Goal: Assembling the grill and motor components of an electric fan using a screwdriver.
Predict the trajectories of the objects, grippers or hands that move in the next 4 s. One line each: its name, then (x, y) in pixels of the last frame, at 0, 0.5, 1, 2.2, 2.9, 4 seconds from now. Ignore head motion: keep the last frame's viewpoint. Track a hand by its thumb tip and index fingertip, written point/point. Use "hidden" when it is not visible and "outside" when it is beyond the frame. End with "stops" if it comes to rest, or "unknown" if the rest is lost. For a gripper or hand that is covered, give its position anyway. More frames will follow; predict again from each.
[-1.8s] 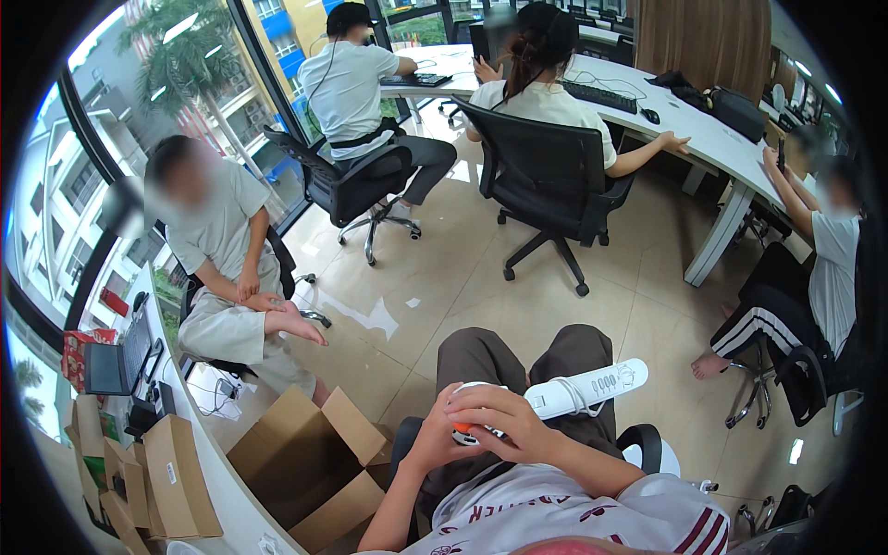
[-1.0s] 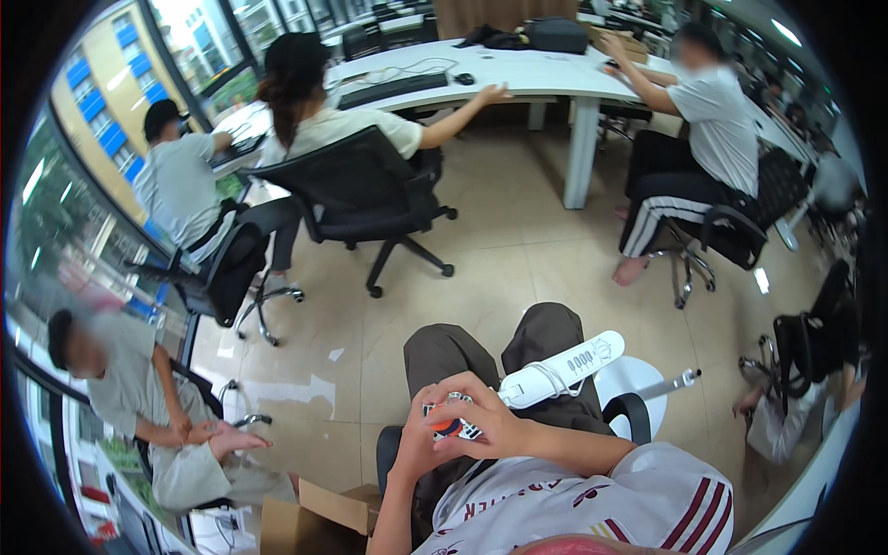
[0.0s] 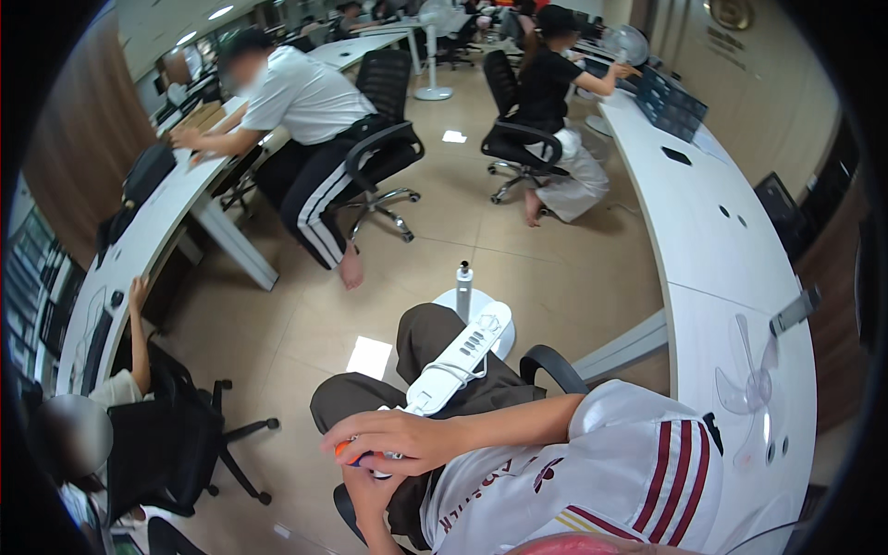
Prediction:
white fan motor with control column: (413, 407) (406, 413) (384, 466) (381, 519) (387, 466) (396, 426)
orange and blue screwdriver: (355, 455) (362, 469) (360, 531) outside (367, 534) (361, 489)
left hand: (407, 461)/(378, 441) (401, 463)/(373, 450) (413, 496)/(360, 486) (421, 528)/(370, 540) (416, 498)/(361, 490) (405, 485)/(365, 472)
right hand: (365, 468)/(346, 463) (363, 484)/(339, 470) (370, 521)/(347, 532) outside (370, 526)/(347, 532) (365, 512)/(344, 489)

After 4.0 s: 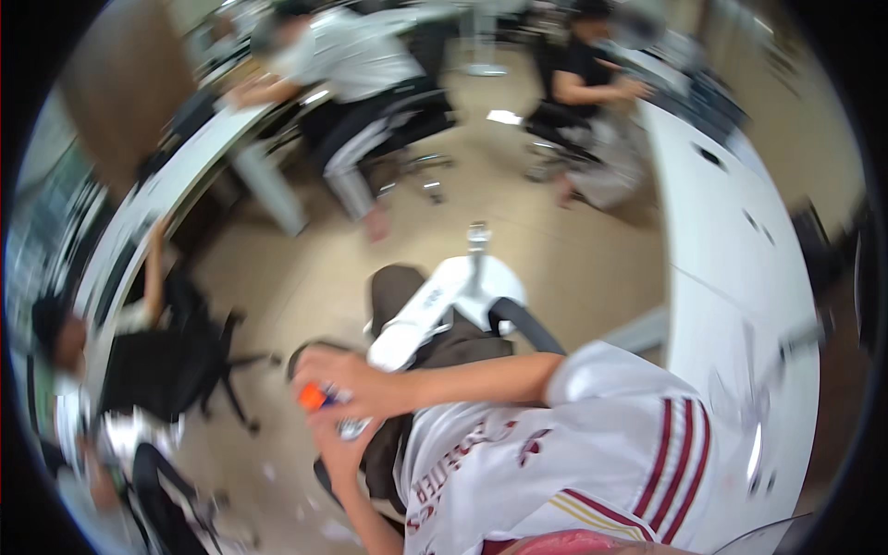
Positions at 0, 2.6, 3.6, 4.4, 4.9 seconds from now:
white fan motor with control column: (382, 361) (372, 372) (364, 390) (369, 383) (370, 379)
orange and blue screwdriver: (322, 398) (531, 87) (336, 391) (328, 388) (319, 391)
left hand: (378, 422)/(342, 401) (386, 416)/(341, 388) (383, 423)/(335, 400) (384, 419)/(339, 393) (383, 413)/(340, 384)
right hand: (321, 423)/(306, 394) outside (319, 374)/(313, 361) (313, 397)/(303, 369) (325, 392)/(295, 374)

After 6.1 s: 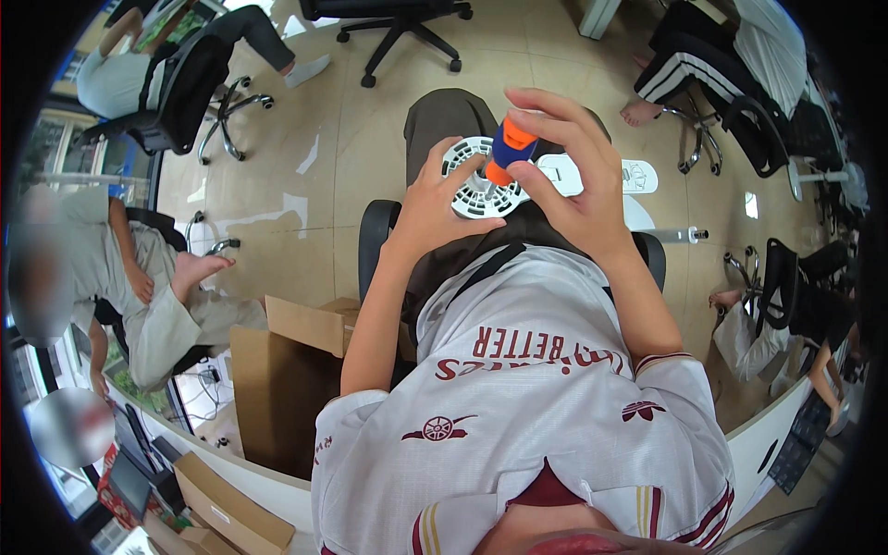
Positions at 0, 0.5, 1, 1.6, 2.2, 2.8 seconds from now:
white fan motor with control column: (522, 180) (497, 188) (514, 185) (566, 175) (590, 204) (604, 236)
orange and blue screwdriver: (508, 154) (473, 174) (495, 166) (567, 125) (579, 136) (659, 159)
left hand: (500, 224)/(482, 160) (484, 236)/(455, 174) (493, 228)/(470, 164) (523, 211)/(528, 148) (543, 188)/(562, 154) (577, 190)/(602, 177)
right hand: (514, 159)/(517, 116) (480, 183)/(483, 139) (501, 176)/(500, 139) (552, 143)/(593, 96) (568, 149)/(583, 115) (640, 163)/(671, 142)

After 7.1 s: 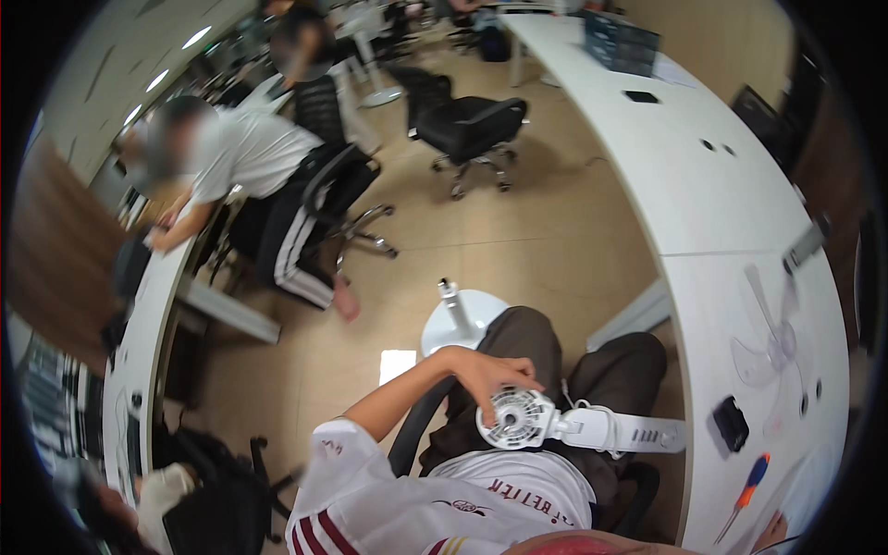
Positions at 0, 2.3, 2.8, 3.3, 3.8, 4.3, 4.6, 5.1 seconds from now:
white fan motor with control column: (558, 423) (484, 428) (490, 430) (501, 432) (513, 434) stops
left hand: (478, 434)/(541, 391) (457, 407)/(461, 414) (461, 407)/(465, 413) (470, 410)/(474, 413) (482, 385)/(489, 378) (646, 400)/(659, 381) (702, 450)/(718, 435) (733, 470)/(749, 459)

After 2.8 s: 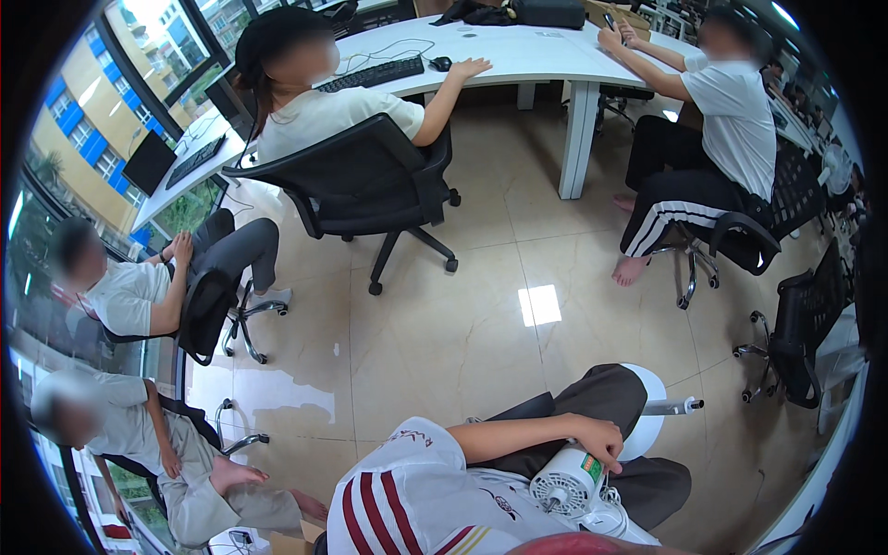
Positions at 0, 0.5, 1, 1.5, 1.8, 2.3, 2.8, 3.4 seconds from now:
white fan motor with control column: (584, 494) (582, 504) (582, 515) stops
left hand: (614, 473)/(600, 470) (611, 481)/(601, 478) (646, 495)/(648, 495) outside outside outside outside outside

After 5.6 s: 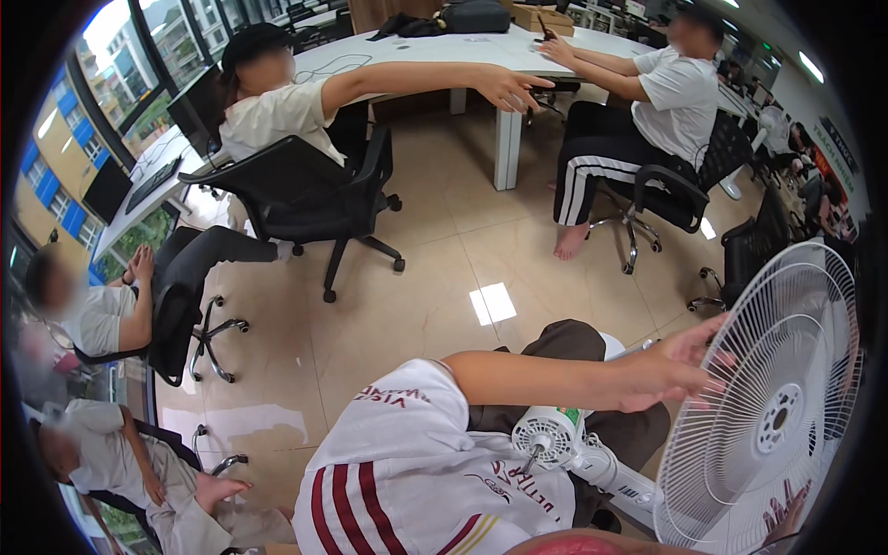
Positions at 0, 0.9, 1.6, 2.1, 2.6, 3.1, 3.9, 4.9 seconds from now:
white fan motor with control column: (574, 448) (555, 442) (582, 422) (590, 420) (599, 422) stops
round white fan grill: (774, 416) (708, 431) (731, 411) (812, 395) (815, 385) (654, 395) (592, 402) (581, 401)
left hand: (715, 389)/(731, 312) (489, 450)/(552, 434) (530, 416)/(587, 384) (538, 411)/(570, 368) (554, 417)/(574, 382) (503, 319)/(525, 308) (501, 324)/(503, 297) (511, 319)/(514, 294)
right hand: (801, 496)/(803, 485) (770, 482)/(763, 475) (762, 488)/(754, 482) (808, 480)/(805, 474) (785, 447)/(784, 439) (744, 412)/(740, 399) (690, 403)/(676, 397) (661, 433)/(652, 430)

